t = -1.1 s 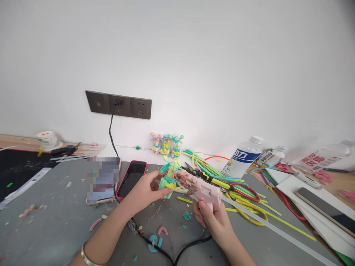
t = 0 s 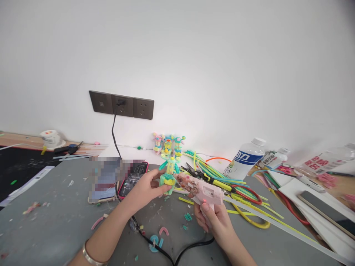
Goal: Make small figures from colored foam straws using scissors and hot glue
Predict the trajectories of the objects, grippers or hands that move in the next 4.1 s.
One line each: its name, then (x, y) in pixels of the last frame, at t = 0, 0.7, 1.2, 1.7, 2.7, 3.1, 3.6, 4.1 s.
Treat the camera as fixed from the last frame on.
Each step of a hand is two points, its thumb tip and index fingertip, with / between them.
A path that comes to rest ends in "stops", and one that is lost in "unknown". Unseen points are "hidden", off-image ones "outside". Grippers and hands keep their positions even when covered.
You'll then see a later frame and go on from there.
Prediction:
pink hot glue gun: (205, 192) (204, 193) (204, 193) (203, 192) (52, 183) (55, 211) (63, 210) (63, 210)
green and yellow foam figure: (169, 174) (169, 174) (169, 174) (169, 173) (168, 171) (169, 172) (164, 161) (167, 165)
left hand: (172, 184)/(171, 174) (173, 185)/(172, 173) (173, 185)/(172, 172) (172, 184)/(171, 172) (171, 180)/(169, 175) (172, 184)/(171, 173) (168, 172)/(163, 167) (173, 175)/(166, 170)
right hand: (201, 200)/(187, 196) (199, 201)/(189, 202) (199, 201)/(191, 206) (197, 199)/(188, 198) (43, 207)/(68, 172) (67, 225)/(66, 194) (188, 212)/(187, 217) (191, 225)/(187, 227)

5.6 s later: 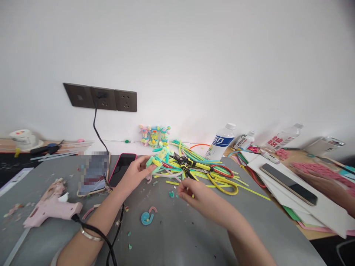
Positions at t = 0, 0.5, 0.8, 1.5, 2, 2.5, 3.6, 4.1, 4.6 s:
green and yellow foam figure: (159, 158) (162, 168) (160, 169) (160, 169) (160, 169) (162, 170) (162, 169) (150, 157) (148, 156)
small teal foam piece: (177, 189) (172, 182) (169, 177) (160, 166) (161, 167) (162, 169) (162, 168) hidden hidden
left hand: (158, 164)/(158, 161) (157, 163)/(156, 170) (156, 164)/(153, 173) (155, 164)/(151, 175) (155, 163)/(154, 174) (155, 163)/(156, 172) (155, 163)/(158, 169) (157, 166)/(154, 158) (156, 166)/(153, 160)
right hand: (184, 193)/(181, 197) (172, 159)/(179, 165) (168, 163)/(171, 168) (166, 165)/(170, 171) (167, 166)/(168, 170) (168, 160)/(171, 164) (170, 158)/(173, 162) (181, 156)/(187, 161) (176, 180)/(173, 182)

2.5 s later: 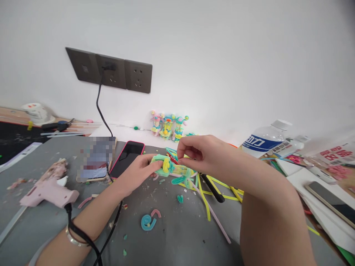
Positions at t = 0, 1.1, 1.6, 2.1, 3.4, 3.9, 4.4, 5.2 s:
green and yellow foam figure: (172, 168) (172, 167) (158, 150) (156, 149) (158, 150) (158, 151) (156, 149) (156, 148)
small teal foam piece: (180, 199) (180, 199) (180, 199) (180, 199) hidden hidden hidden (172, 138)
left hand: (164, 159)/(164, 169) (164, 158)/(167, 166) (166, 163)/(163, 151) (165, 162)/(162, 154) (165, 164)/(162, 156) (166, 163)/(163, 157) (165, 161)/(162, 155) (165, 163)/(163, 152)
right hand: (182, 159)/(185, 165) (185, 157)/(188, 162) (201, 156)/(208, 164) (188, 184)/(184, 185) unknown

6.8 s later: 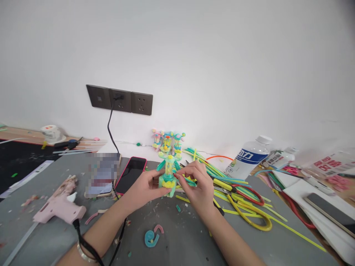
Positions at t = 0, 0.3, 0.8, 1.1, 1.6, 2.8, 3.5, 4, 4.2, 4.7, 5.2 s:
green and yellow foam figure: (168, 174) (168, 175) (169, 174) (168, 175) (169, 173) (164, 164) (166, 164) (167, 165) (168, 166) (172, 165) (172, 166)
left hand: (173, 188)/(175, 178) (172, 190)/(175, 180) (173, 189)/(177, 177) (173, 188)/(177, 176) (172, 187)/(176, 176) (167, 175)/(166, 165) (166, 171)/(154, 171) (167, 173)/(154, 174) (167, 176)/(157, 180) (171, 180)/(171, 179) (172, 180)/(170, 183)
right hand: (179, 171)/(178, 176) (178, 171)/(176, 176) (178, 172)/(177, 177) (179, 172)/(178, 177) (178, 172)/(178, 177) (181, 212)/(179, 211) (176, 181)/(174, 179) (175, 177)/(173, 174) (173, 178)/(173, 178) (173, 178)/(174, 180) (177, 175)/(177, 173)

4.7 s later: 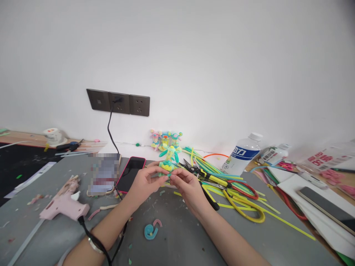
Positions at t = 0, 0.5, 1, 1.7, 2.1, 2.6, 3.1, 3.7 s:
green and yellow foam figure: (169, 163) (169, 164) (171, 165) (167, 173) (165, 174) stops
left hand: (169, 177)/(169, 176) (169, 176)/(168, 179) (169, 177)/(168, 182) (160, 167)/(160, 171) (160, 167)/(160, 172) (161, 169)/(160, 173) (160, 170)/(158, 174) (160, 170)/(157, 176)
right hand: (170, 175)/(171, 177) (174, 172)/(174, 171) (172, 173)/(171, 170) (169, 179)/(166, 173) (165, 183)/(162, 172) stops

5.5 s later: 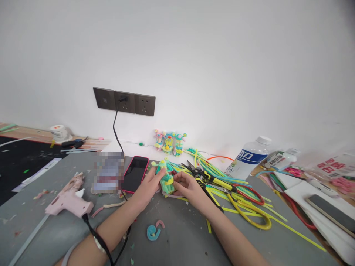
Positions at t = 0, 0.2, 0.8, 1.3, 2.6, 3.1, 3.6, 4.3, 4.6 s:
left hand: (166, 167)/(168, 166) (166, 168)/(167, 166) (165, 167)/(168, 165) (164, 171)/(163, 173) (169, 180)/(165, 181) (167, 180)/(165, 182) stops
right hand: (169, 182)/(174, 182) (167, 185)/(175, 185) (175, 177)/(180, 178) (174, 177)/(175, 178) (174, 180)/(175, 182) (175, 179)/(177, 184) stops

